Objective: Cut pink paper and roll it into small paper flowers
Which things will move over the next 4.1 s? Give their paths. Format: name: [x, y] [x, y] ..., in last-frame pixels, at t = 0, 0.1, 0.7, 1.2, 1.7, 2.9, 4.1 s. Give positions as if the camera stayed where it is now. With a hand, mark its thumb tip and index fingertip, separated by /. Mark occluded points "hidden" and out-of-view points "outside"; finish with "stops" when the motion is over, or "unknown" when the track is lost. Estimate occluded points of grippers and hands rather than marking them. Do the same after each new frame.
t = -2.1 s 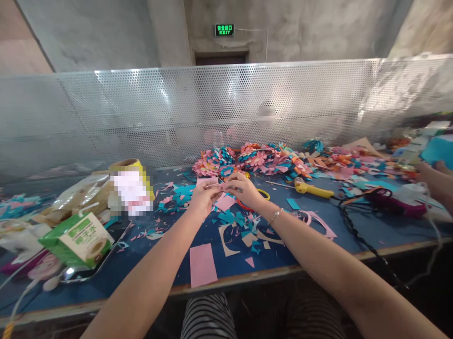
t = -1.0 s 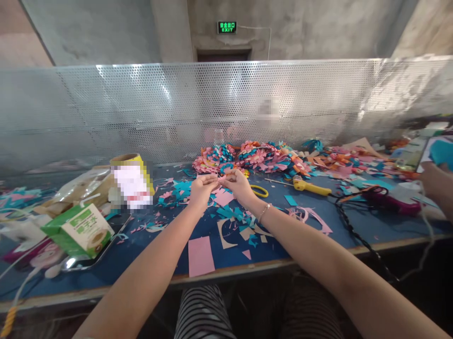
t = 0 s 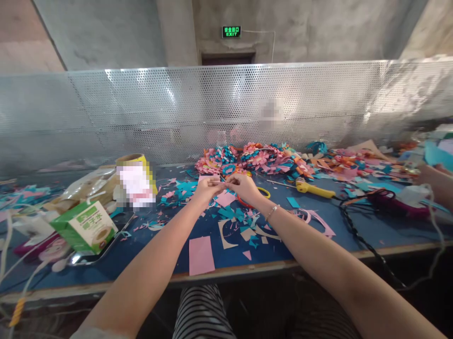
small pink paper square: [226, 199] [226, 199] [226, 199] [226, 199] [226, 199] [225, 199] [222, 175]
left hand: [228, 185]/[221, 179] [227, 185]/[221, 179] [224, 185]/[221, 180] [221, 187]/[219, 180] [226, 187]/[222, 184] [190, 184]/[191, 185] [219, 182]/[217, 181]
right hand: [226, 185]/[226, 185] [226, 185]/[227, 185] [224, 186]/[225, 184] [223, 188]/[223, 187] [224, 186]/[226, 184] [229, 198]/[226, 194] [233, 179]/[230, 172]

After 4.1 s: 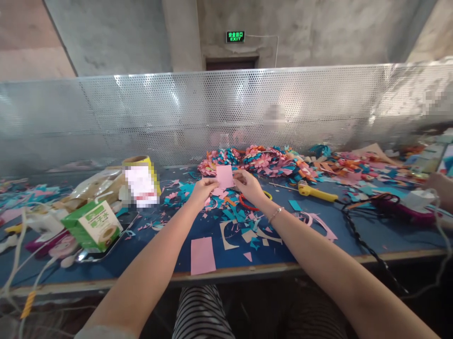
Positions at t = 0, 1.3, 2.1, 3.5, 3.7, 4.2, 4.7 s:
small pink paper square: [224, 177] [217, 175] [213, 175] [216, 174] [216, 174] [223, 196] [223, 193]
left hand: [221, 184]/[219, 183] [214, 180]/[213, 180] [217, 177]/[212, 176] [218, 176]/[216, 173] [218, 176]/[217, 174] [215, 184]/[215, 180] [222, 198]/[223, 194]
right hand: [235, 181]/[232, 174] [227, 196]/[217, 180] [228, 202]/[216, 193] [222, 202]/[212, 183] [223, 202]/[213, 186] [236, 189]/[229, 179] [234, 196]/[228, 190]

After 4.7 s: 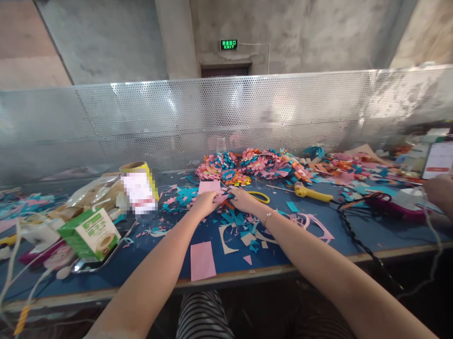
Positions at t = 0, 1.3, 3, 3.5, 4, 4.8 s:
small pink paper square: [222, 197] [228, 188] [214, 187] [215, 188] [215, 187] [221, 189]
left hand: [221, 202]/[222, 198] [222, 188]/[221, 187] [212, 183]/[211, 178] [214, 185]/[214, 180] unknown
right hand: [233, 199]/[226, 194] [234, 183]/[231, 179] [422, 160]/[416, 169] [336, 193]/[329, 180] [217, 184]/[212, 174] [224, 183]/[225, 186]

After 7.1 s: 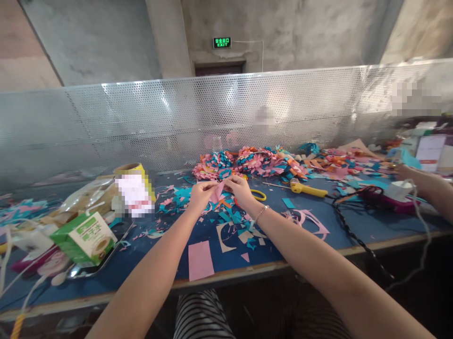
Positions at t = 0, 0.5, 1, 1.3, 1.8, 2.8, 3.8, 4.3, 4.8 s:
small pink paper square: [219, 189] [218, 189] [214, 193] [212, 189] [218, 193] [223, 195] [205, 177] [200, 175] [208, 175]
red-handled scissors: [226, 202] [226, 202] [226, 202] [226, 202] [226, 202] [226, 202] [241, 199] [231, 184] [230, 191]
left hand: [217, 186]/[219, 183] [217, 186]/[218, 183] [214, 187]/[214, 185] [211, 184]/[210, 182] [219, 188]/[219, 185] [220, 191]/[221, 192] [204, 181]/[201, 182] [205, 181]/[204, 182] [210, 178]/[211, 182]
right hand: [223, 180]/[225, 184] [218, 183]/[222, 189] [213, 196]/[220, 195] [225, 213]/[223, 211] [220, 192]/[223, 195] [223, 191]/[225, 192] [238, 196]/[243, 195] [226, 187]/[230, 186] [225, 194]/[226, 192]

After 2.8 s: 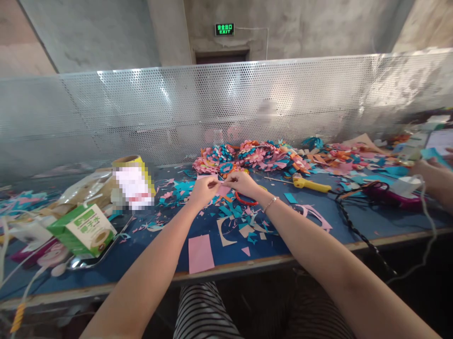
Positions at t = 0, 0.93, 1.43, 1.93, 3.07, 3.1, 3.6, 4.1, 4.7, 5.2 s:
small pink paper square: [223, 188] [205, 170] [200, 168] [208, 168] [205, 171] [205, 171] [207, 171] [207, 171] [210, 174] [205, 176]
red-handled scissors: [241, 199] [241, 193] [231, 178] [231, 184] [227, 185] [227, 184] [226, 185] [225, 185] [223, 183] [239, 193]
left hand: [220, 184]/[221, 185] [204, 174]/[201, 175] [205, 174]/[204, 175] [210, 171]/[211, 175] [205, 171]/[205, 176] [204, 171]/[205, 175] [207, 171]/[208, 177] [206, 170]/[206, 178] [211, 171]/[211, 178] [206, 171]/[204, 177]
right hand: [224, 184]/[225, 186] [239, 190]/[244, 189] [227, 181]/[231, 179] [226, 187]/[227, 185] [221, 189]/[229, 186] [221, 189]/[229, 186] [219, 187]/[225, 188] [218, 188]/[226, 188] [216, 187]/[225, 188] [240, 188]/[244, 181]

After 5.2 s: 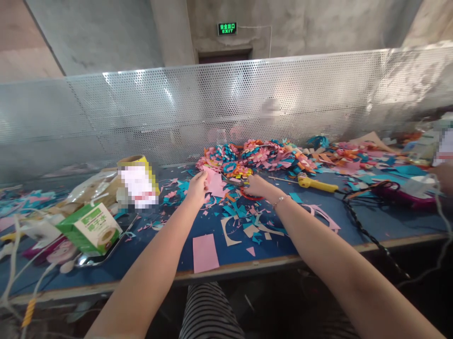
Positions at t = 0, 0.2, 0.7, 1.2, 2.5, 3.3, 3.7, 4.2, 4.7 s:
small pink paper square: [208, 175] [213, 176] [222, 177] [224, 178] [224, 179] [225, 177] [227, 177] [230, 177] [231, 178]
left hand: [210, 170]/[207, 176] [215, 173]/[214, 176] [222, 176]/[221, 177] [223, 182]/[224, 177] [225, 179]/[219, 177] [226, 178]/[224, 177] [228, 178]/[225, 179] [230, 180]/[227, 181] [230, 183]/[228, 183]
right hand: [244, 187]/[247, 181] [236, 175]/[238, 175] [224, 179]/[227, 182] [227, 181]/[228, 178] [227, 178]/[224, 177] [228, 177]/[223, 166] [227, 172]/[225, 171] [229, 171]/[230, 173] [230, 170]/[230, 172]

